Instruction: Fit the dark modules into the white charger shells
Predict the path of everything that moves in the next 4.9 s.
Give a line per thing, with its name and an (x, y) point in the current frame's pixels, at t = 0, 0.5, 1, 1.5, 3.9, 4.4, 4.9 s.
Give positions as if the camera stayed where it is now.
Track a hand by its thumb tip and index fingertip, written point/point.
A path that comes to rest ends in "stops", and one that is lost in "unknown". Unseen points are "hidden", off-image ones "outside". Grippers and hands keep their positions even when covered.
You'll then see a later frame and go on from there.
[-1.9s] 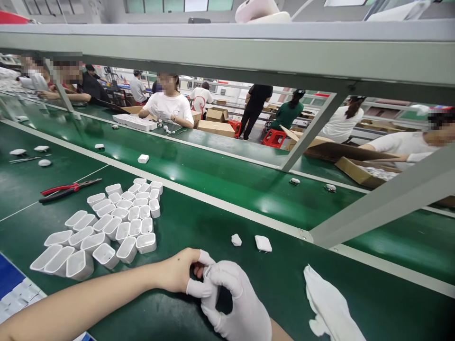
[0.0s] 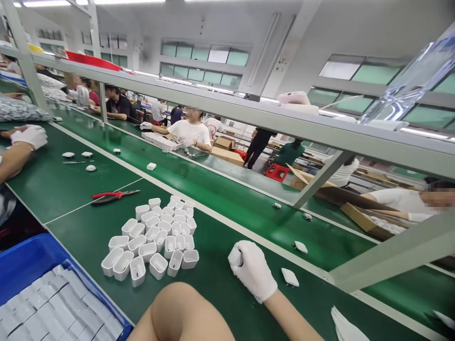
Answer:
white charger shell with fitted module: (235, 257) (285, 240) (353, 287) outside (322, 247) stops
dark module with white plug cap: hidden (449, 314) (449, 314) (449, 314) (449, 314) (325, 253) (396, 292)
right hand: (243, 259)/(239, 262) (276, 238)/(270, 247) (317, 271)/(326, 285) (341, 282)/(347, 287) (272, 219)/(274, 218) (305, 238)/(308, 238) (302, 249)/(288, 238)

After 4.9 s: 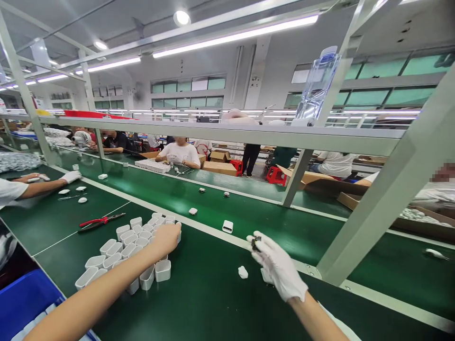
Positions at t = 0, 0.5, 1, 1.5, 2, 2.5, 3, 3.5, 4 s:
white charger shell: (176, 230) (226, 281) (223, 282) (224, 288) (224, 288) (224, 289) (226, 289) (228, 292) (228, 293)
dark module with white plug cap: (255, 243) (240, 270) (231, 262) (233, 263) (230, 261) (230, 262) (230, 261) (230, 267) (235, 268)
left hand: (182, 236)/(179, 233) (223, 298)/(226, 296) (221, 298)/(226, 268) (221, 298)/(229, 277) (223, 300)/(229, 278) (224, 302)/(231, 281) (221, 303)/(230, 276) (227, 307)/(236, 277) (226, 308)/(234, 278)
right hand: (256, 240)/(253, 234) (241, 285)/(239, 265) (239, 283)/(238, 270) (251, 273)/(240, 269) (246, 270)/(238, 264) (249, 272)/(238, 270) (242, 277)/(238, 267) (236, 287)/(241, 272) (249, 270)/(249, 287)

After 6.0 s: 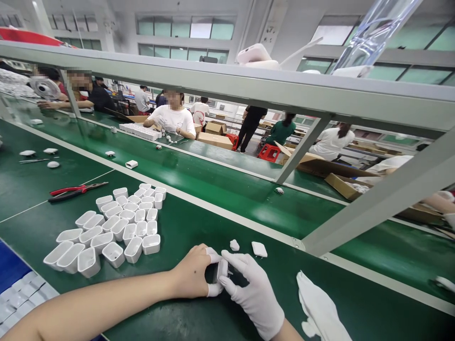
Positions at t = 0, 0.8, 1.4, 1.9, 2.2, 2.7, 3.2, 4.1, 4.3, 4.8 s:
white charger shell: (220, 271) (219, 271) (219, 271) (219, 271) (220, 271) (221, 272) (221, 273) (224, 279) (223, 279) (220, 277)
left hand: (222, 286)/(225, 274) (222, 287)/(226, 272) (220, 287)/(225, 273) (222, 287)/(222, 277) (221, 287)/(224, 273) (221, 289)/(227, 271) (222, 289)/(227, 270) (217, 275)/(222, 260) (216, 277)/(222, 261) (225, 281)/(225, 264)
right hand: (225, 273)/(221, 252) (224, 273)/(224, 254) (224, 274)/(222, 254) (227, 275)/(227, 253) (226, 276)/(222, 254) (234, 271)/(230, 253) (228, 269)/(227, 252) (232, 270)/(232, 252) (229, 272)/(231, 255) (233, 277)/(233, 266)

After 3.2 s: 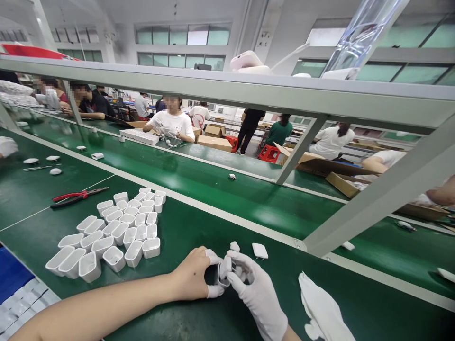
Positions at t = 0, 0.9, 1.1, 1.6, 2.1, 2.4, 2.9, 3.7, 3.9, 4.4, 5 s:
dark module with white plug cap: (226, 268) (228, 265) (226, 266) (227, 277) (225, 276) (224, 277) (222, 277) (226, 270) stops
left hand: (222, 292)/(227, 273) (217, 278)/(221, 262) (216, 279)/(221, 263) (224, 283)/(224, 265) (223, 284)/(220, 269) (221, 285)/(224, 267) (219, 285)/(233, 269) (220, 295)/(221, 265) (220, 290)/(222, 267) stops
right hand: (228, 271)/(227, 254) (231, 272)/(231, 253) (228, 273)/(231, 256) (232, 278)/(232, 267) (230, 280)/(229, 266) (231, 282)/(228, 267) (232, 284)/(227, 267) (231, 275)/(229, 256) stops

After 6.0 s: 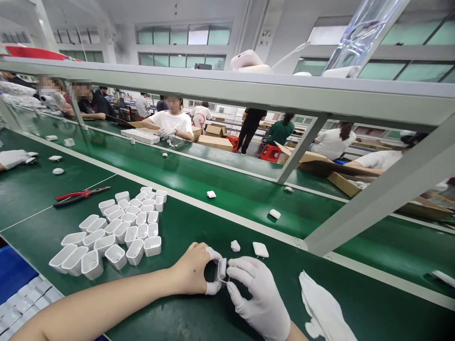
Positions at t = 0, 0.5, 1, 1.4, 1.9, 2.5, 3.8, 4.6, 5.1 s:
white charger shell: (220, 271) (220, 272) (220, 271) (218, 278) (217, 276) (213, 273) (216, 286) stops
dark module with white plug cap: (224, 268) (223, 270) (225, 270) (223, 278) (225, 276) (219, 272) (224, 286) hidden hidden
left hand: (218, 284)/(221, 270) (218, 284)/(221, 268) (217, 289)/(222, 266) (221, 293)/(220, 272) (223, 293)/(222, 270) (213, 281)/(217, 264) (213, 289)/(210, 281) (219, 292)/(220, 290) (215, 291)/(215, 282)
right hand: (234, 279)/(227, 272) (232, 281)/(222, 273) (224, 277)/(221, 261) (225, 281)/(221, 262) (224, 280)/(220, 263) (224, 282)/(219, 274) (214, 281)/(222, 293) (218, 273)/(217, 286) (219, 270)/(224, 290)

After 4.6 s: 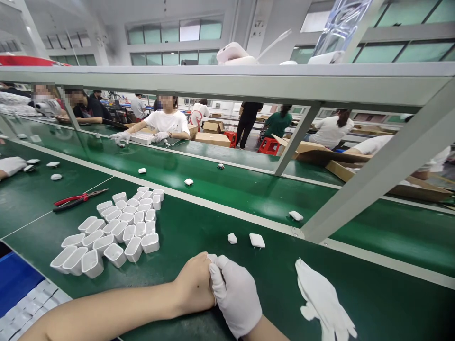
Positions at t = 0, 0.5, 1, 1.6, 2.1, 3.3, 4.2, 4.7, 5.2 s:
white charger shell: (213, 277) (213, 277) (219, 280) (210, 266) (211, 264) hidden hidden (212, 267) (210, 270)
dark module with white plug cap: hidden hidden (239, 256) (221, 263) (224, 259) (212, 276) (213, 278) (227, 257) (216, 264)
left hand: (217, 282)/(217, 280) (213, 282)/(212, 274) (220, 286)/(219, 266) (226, 284)/(222, 251) (224, 277)/(221, 246) (221, 293)/(228, 267) (223, 302)/(226, 273) (211, 288)/(217, 260) (215, 288)/(214, 265)
right hand: (213, 264)/(213, 277) (214, 261)/(220, 280) (243, 240)/(249, 261) (227, 272)/(226, 244) (224, 264)/(225, 245) (219, 265)/(207, 269) (217, 269)/(202, 270) (221, 258)/(224, 246) (215, 270)/(213, 258)

